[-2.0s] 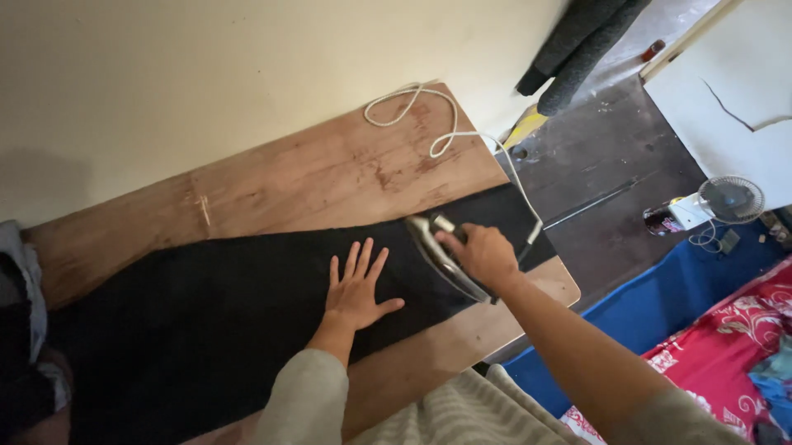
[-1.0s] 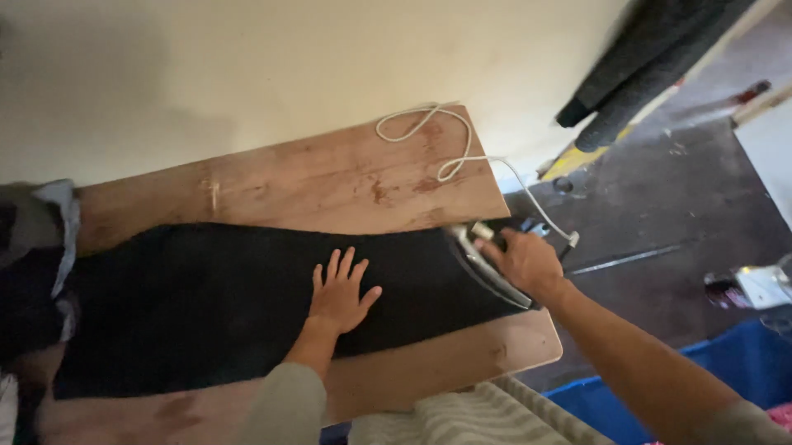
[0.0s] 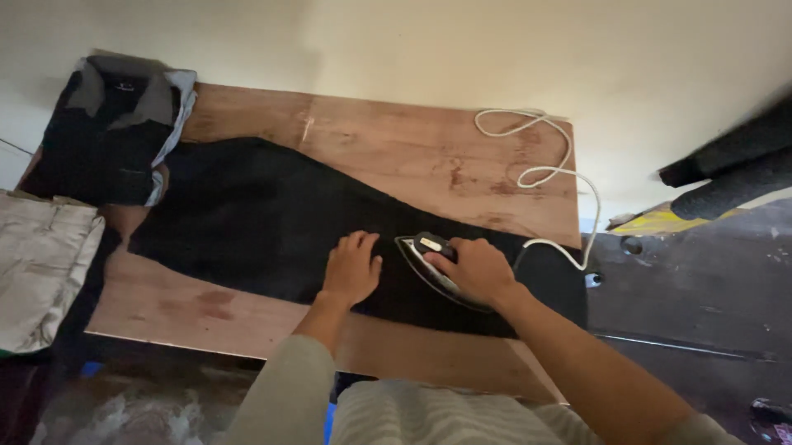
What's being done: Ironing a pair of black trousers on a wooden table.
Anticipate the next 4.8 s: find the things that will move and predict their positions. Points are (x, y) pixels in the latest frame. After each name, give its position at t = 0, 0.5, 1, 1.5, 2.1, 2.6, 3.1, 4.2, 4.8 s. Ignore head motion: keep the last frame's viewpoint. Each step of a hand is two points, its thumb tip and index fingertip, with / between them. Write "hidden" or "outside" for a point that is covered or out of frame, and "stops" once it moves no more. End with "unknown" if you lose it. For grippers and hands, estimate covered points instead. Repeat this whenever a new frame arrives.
black and silver iron: (441, 269) (352, 225) (326, 195) (349, 204) (451, 262) (546, 294) (551, 300) (565, 292) (544, 296)
left hand: (378, 261)/(376, 239) (296, 211)/(299, 194) (280, 168)/(288, 155) (295, 170)/(298, 152) (388, 233)/(390, 200) (447, 267)/(434, 225) (451, 287)/(436, 245) (417, 293)/(438, 252) (412, 291)/(429, 252)
right hand: (428, 257)/(452, 256) (340, 214)/(362, 214) (314, 177)/(335, 180) (339, 187)/(364, 198) (452, 248)/(476, 263) (553, 276)/(574, 292) (556, 285)/(578, 299) (574, 273)/(588, 295) (548, 281)/(567, 290)

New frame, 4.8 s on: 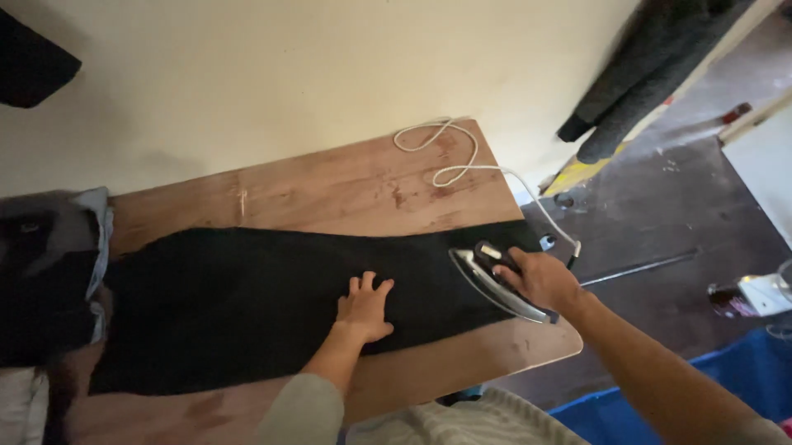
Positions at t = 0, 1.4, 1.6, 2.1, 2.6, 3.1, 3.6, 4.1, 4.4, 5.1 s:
black and silver iron: (501, 281) (326, 177) (318, 173) (317, 162) stops
black trousers: (303, 299) (303, 299) (303, 299) (303, 299) (303, 299) (343, 297) (365, 295) (274, 295) (260, 293) (246, 294)
left hand: (387, 327)/(388, 284) (337, 223)/(302, 191) (328, 225)/(293, 189) (380, 277)/(378, 266) (430, 296)/(420, 283) (461, 291)/(447, 279) (494, 266)/(479, 270) (320, 243)/(308, 239) (155, 268)/(142, 266) (114, 336)/(106, 336)
right hand: (499, 267)/(517, 269) (341, 194)/(356, 193) (330, 189)/(338, 182) (454, 248)/(456, 232) (563, 269)/(545, 290) (550, 272)/(545, 284) (552, 243)/(571, 224) (347, 300)/(343, 276) (341, 286)/(346, 270) (361, 283)/(381, 281)

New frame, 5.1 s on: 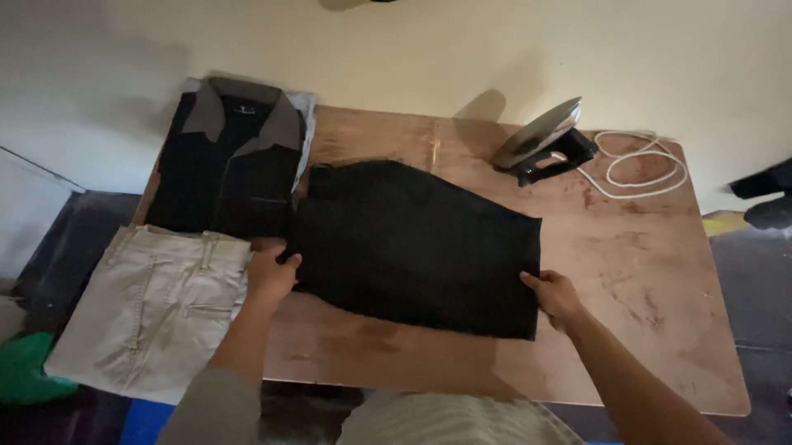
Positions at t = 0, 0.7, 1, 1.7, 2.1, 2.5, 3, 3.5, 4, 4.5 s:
black trousers: (415, 250) (500, 269) (552, 272) (544, 273) (537, 273) (543, 274) (554, 284) (557, 291) (548, 282) (511, 264)
left hand: (295, 249)/(279, 245) (386, 295)/(370, 285) (440, 295)/(425, 280) (484, 266)/(465, 257) (471, 203)/(472, 201) (476, 218)/(463, 196) (472, 273)/(464, 251) (489, 297)/(470, 267) (502, 285)/(488, 270) (476, 233)/(461, 234)
right hand: (520, 274)/(531, 278) (610, 282)/(617, 288) (672, 291)/(679, 290) (548, 265)/(549, 240) (508, 216)/(516, 192) (532, 214)/(530, 194) (558, 280)/(555, 263) (636, 271)/(658, 264) (623, 251)/(632, 232) (463, 276)/(473, 239)

